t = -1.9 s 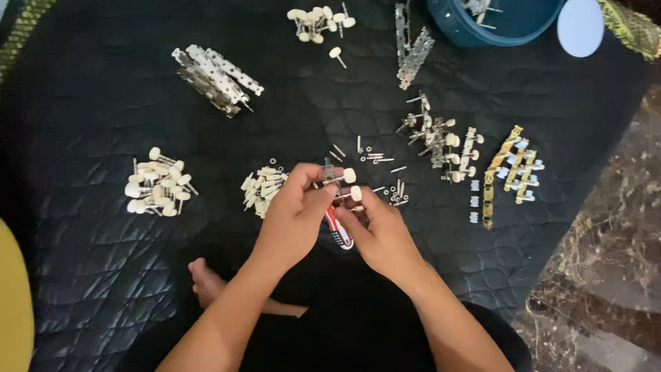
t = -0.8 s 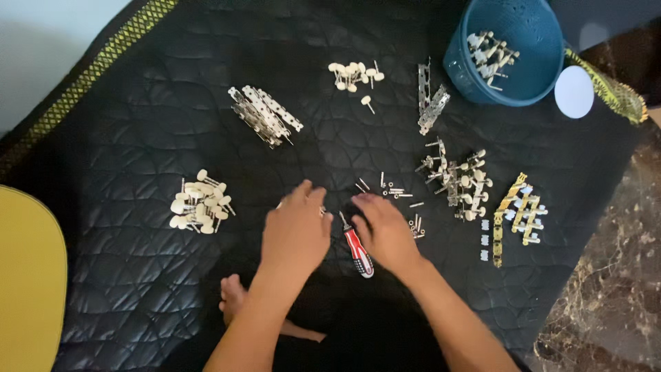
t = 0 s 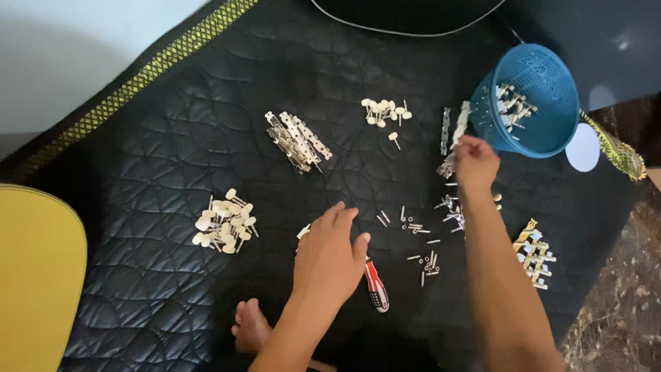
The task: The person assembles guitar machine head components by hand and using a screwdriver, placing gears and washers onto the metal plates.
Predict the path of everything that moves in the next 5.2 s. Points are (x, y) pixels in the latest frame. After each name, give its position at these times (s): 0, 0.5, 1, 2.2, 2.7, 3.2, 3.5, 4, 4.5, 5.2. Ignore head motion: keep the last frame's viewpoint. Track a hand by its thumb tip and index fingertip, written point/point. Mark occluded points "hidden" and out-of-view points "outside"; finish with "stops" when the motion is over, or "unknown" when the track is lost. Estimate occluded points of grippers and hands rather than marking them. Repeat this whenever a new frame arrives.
silver metal mounting plate: (462, 124) (379, 203) (350, 183) (376, 209) (438, 260) (448, 269) (446, 271) (436, 268) (434, 275) (430, 280)
tuning peg with cream knob: (395, 138) (395, 138) hidden hidden (453, 277) (440, 280) (439, 281) (428, 280) (419, 287) (416, 292)
left hand: (364, 234)/(353, 209) (379, 232)/(375, 212) (347, 209)/(348, 198) (366, 220)/(369, 209) (421, 266)/(427, 272) (426, 272)/(433, 280) (427, 275)/(432, 279) (418, 273)/(426, 274) (418, 269)/(414, 285) (411, 279)/(413, 284)
right hand: (462, 151)/(457, 143) (381, 241)/(382, 227) (398, 154)/(394, 134) (435, 216)/(429, 209) (458, 297)/(466, 278) (445, 293)/(450, 279) (445, 295)/(444, 279) (434, 291)/(430, 275) (424, 299)/(431, 276) (419, 299)/(420, 288)

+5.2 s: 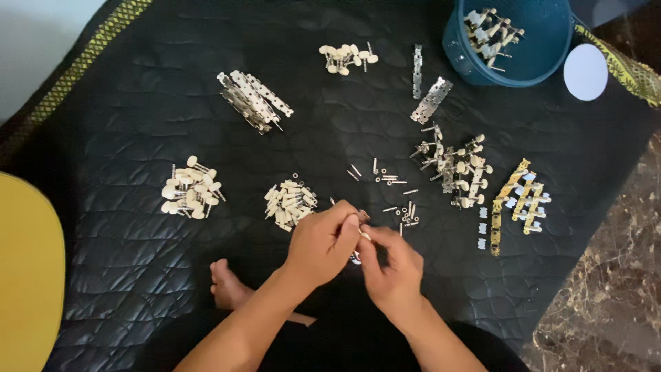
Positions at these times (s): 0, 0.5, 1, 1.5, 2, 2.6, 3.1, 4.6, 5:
silver metal mounting plate: (362, 217) (336, 184) (348, 188) (369, 212) (373, 215) (358, 195) (307, 159) (367, 202) (376, 211)
tuning peg with cream knob: (365, 235) (346, 199) (355, 201) (373, 230) (375, 235) (361, 213) (321, 171) (375, 210) hidden
small metal gear: hidden hidden hidden hidden hidden hidden hidden (394, 217) (380, 212)
left hand: (351, 219)/(358, 226) (333, 186)/(341, 202) (336, 200)/(347, 201) (357, 215)/(366, 217) (359, 222)/(374, 213) (354, 204)/(377, 197) (300, 167)/(317, 155) (360, 208)/(373, 189) (365, 222)/(383, 198)
right hand: (365, 241)/(366, 230) (418, 192)/(411, 182) (416, 193)/(415, 188) (376, 221)/(380, 204) (376, 226)/(380, 218) (395, 209)/(402, 195) (375, 320)/(367, 285) (398, 221)/(401, 216) (381, 223)/(380, 215)

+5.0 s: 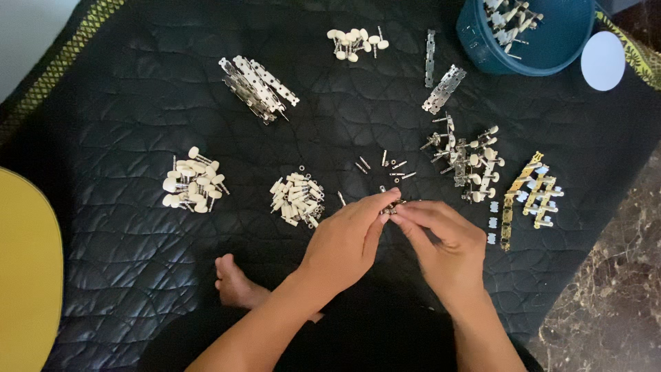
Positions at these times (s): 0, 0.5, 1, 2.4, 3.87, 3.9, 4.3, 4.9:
silver metal mounting plate: (389, 209) (389, 210) (394, 214) (399, 222) (384, 300) (381, 296) (359, 269) (358, 270)
tuning peg with cream knob: hidden hidden hidden hidden (397, 315) (394, 311) (375, 279) (374, 282)
small metal gear: (395, 210) (392, 211) (397, 216) hidden (384, 300) (381, 296) (359, 269) (358, 270)
left hand: (379, 220)/(397, 195) (379, 221)/(396, 196) (383, 222)/(398, 199) (391, 231)/(407, 214) (376, 318)/(387, 293) (374, 315)/(385, 291) (353, 288)/(360, 261) (350, 286)/(359, 262)
right hand: (396, 221)/(395, 213) (397, 221)/(396, 208) (407, 218)/(410, 219) (397, 230)/(407, 194) (460, 244)/(448, 231) (462, 237)/(453, 223) (422, 216)/(422, 199) (420, 205)/(419, 200)

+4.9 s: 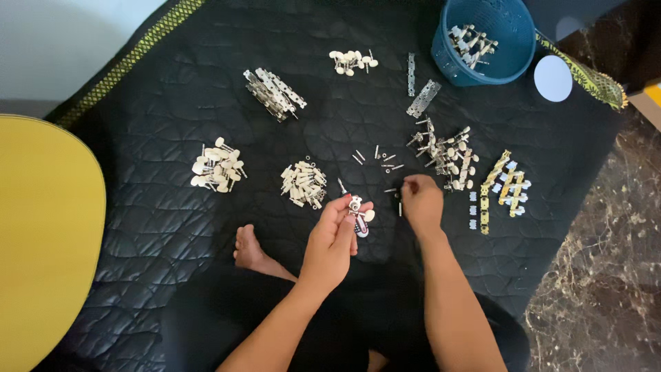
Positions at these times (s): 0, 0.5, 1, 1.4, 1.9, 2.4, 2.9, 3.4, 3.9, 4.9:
silver metal mounting plate: (354, 206) (366, 214) (377, 218) (365, 210) (362, 209) (373, 216) (374, 217) (383, 224) (385, 228) (393, 236)
tuning peg with cream knob: (367, 215) (377, 224) (386, 227) (375, 219) (372, 218) (383, 224) (386, 227) (391, 232) hidden hidden
small metal gear: (354, 206) (366, 214) (376, 217) (365, 210) (362, 209) (373, 216) (374, 218) (382, 224) hidden hidden
left hand: (348, 217)/(355, 201) (363, 224)/(369, 209) (373, 229)/(379, 214) (366, 221)/(363, 204) (363, 221)/(359, 203) (367, 225)/(372, 210) (371, 228)/(378, 212) (377, 234)/(384, 216) (380, 239)/(388, 221) (387, 243)/(399, 229)
right hand: (407, 186)/(406, 182) (418, 223)/(414, 222) (412, 241)/(415, 236) (426, 250)/(423, 243) (421, 246)/(416, 243) (397, 237)/(399, 232) (407, 231)/(406, 222) (404, 235)/(400, 234) (394, 236)/(392, 235) (392, 242)/(398, 220)

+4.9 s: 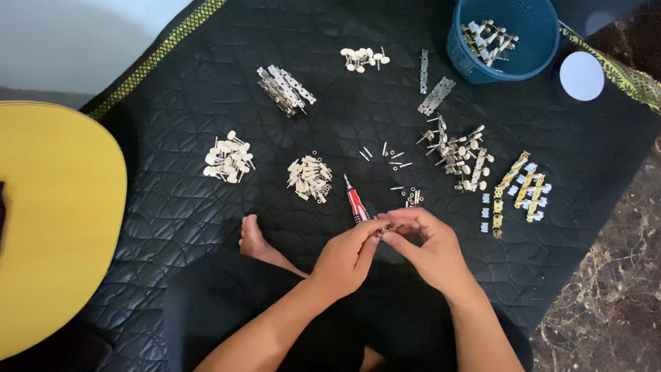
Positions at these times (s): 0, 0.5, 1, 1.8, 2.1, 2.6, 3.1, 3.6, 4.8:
silver metal mounting plate: (383, 229) (385, 234) (386, 233) (385, 233) (382, 234) (381, 232) (383, 232) (383, 231) (363, 213)
left hand: (375, 236)/(388, 222) (380, 240)/(392, 224) (376, 242)/(389, 222) (377, 241)/(389, 227) (377, 239)/(388, 225) (373, 241)/(384, 225) (375, 239)/(386, 223) (371, 240)/(386, 219) (360, 222)/(373, 204)
right hand: (382, 235)/(390, 213) (382, 243)/(383, 219) (383, 243)/(385, 215) (382, 244)/(383, 220) (377, 243)/(380, 224) (383, 243)/(378, 219) (378, 242)/(379, 221) (384, 243)/(389, 207) (410, 196)/(405, 189)

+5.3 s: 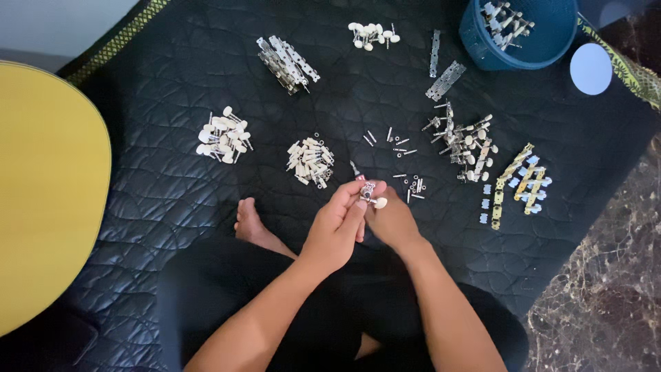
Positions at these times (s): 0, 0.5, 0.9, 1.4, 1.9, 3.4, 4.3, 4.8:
silver metal mounting plate: (367, 192) (352, 181) (352, 180) (355, 182) (357, 186) (362, 194) stops
tuning peg with cream knob: (378, 203) (364, 190) (365, 188) (367, 190) (367, 192) (371, 200) stops
stars-and-stripes screwdriver: (360, 180) (409, 189) (395, 218) (393, 217) (392, 219) (403, 220) (403, 213) (408, 220)
small metal gear: (367, 192) (352, 181) (352, 181) (355, 183) (357, 186) (362, 195) stops
left hand: (362, 203)/(374, 184) (346, 192)/(358, 176) (348, 192)/(359, 176) (351, 192)/(360, 178) (351, 195)/(362, 177) (355, 202)/(368, 183) (352, 198)/(362, 180) (355, 203)/(368, 181)
right hand: (364, 203)/(376, 195) (414, 209)/(424, 181) (406, 238)/(404, 218) (404, 235)/(404, 217) (406, 236)/(404, 217) (414, 241)/(421, 222) (417, 241)/(427, 203) (410, 240)/(428, 217)

